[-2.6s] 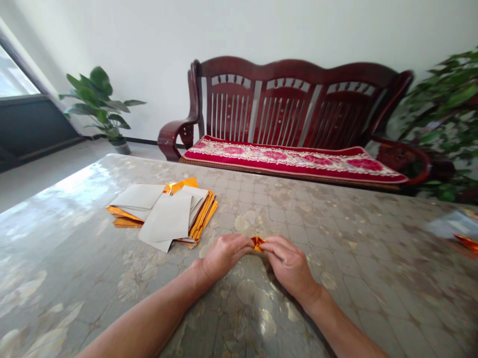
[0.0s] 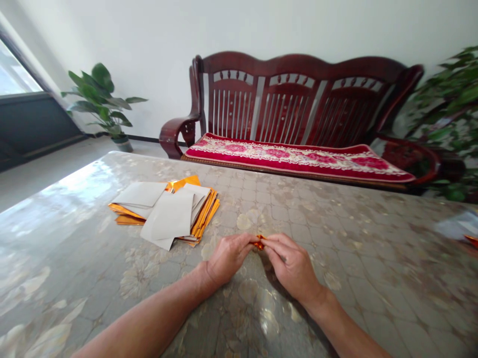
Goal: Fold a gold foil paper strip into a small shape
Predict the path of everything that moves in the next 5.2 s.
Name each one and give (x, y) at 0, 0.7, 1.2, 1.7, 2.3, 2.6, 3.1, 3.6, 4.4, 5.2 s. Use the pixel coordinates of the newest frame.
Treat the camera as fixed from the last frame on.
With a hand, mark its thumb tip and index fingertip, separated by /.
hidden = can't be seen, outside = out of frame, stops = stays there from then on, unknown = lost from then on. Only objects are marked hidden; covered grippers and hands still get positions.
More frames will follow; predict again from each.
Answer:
left hand: (254, 244)/(260, 243) (255, 246)/(260, 248) (249, 241)/(254, 243) (252, 243)/(254, 246) (250, 242)/(254, 247) (248, 240)/(254, 244) (248, 237)/(253, 240) (245, 236)/(250, 242) (252, 240)/(256, 238) (251, 238)/(255, 240)

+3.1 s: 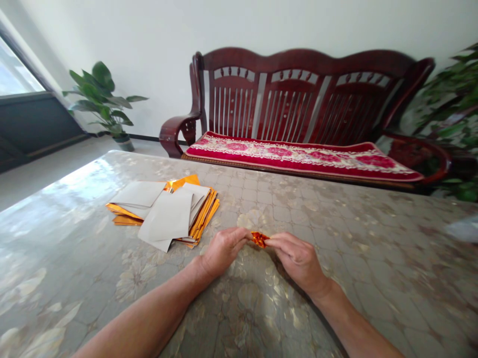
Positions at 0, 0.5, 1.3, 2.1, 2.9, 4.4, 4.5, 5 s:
left hand: (248, 238)/(254, 242) (245, 238)/(250, 244) (252, 242)/(257, 240) (251, 240)/(255, 242) (254, 247)/(253, 254) (252, 243)/(253, 236) (252, 244)/(253, 237) (251, 243)/(256, 246)

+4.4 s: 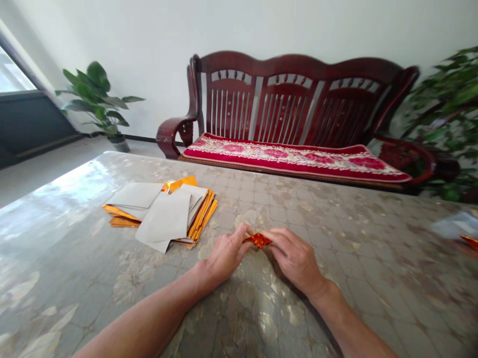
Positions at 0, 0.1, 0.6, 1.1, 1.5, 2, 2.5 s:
folded gold foil paper: (258, 240) (258, 240) (259, 240) (260, 240) (260, 239) (258, 235) (264, 228)
left hand: (250, 243)/(251, 236) (250, 243)/(251, 236) (249, 243)/(254, 246) (248, 239)/(252, 243) (246, 238)/(253, 241) (245, 235)/(250, 236) (244, 236)/(247, 215)
right hand: (272, 242)/(262, 234) (271, 243)/(261, 239) (272, 244)/(264, 245) (275, 242)/(266, 243) (275, 241)/(267, 243) (273, 241)/(266, 241) (280, 235)/(273, 233)

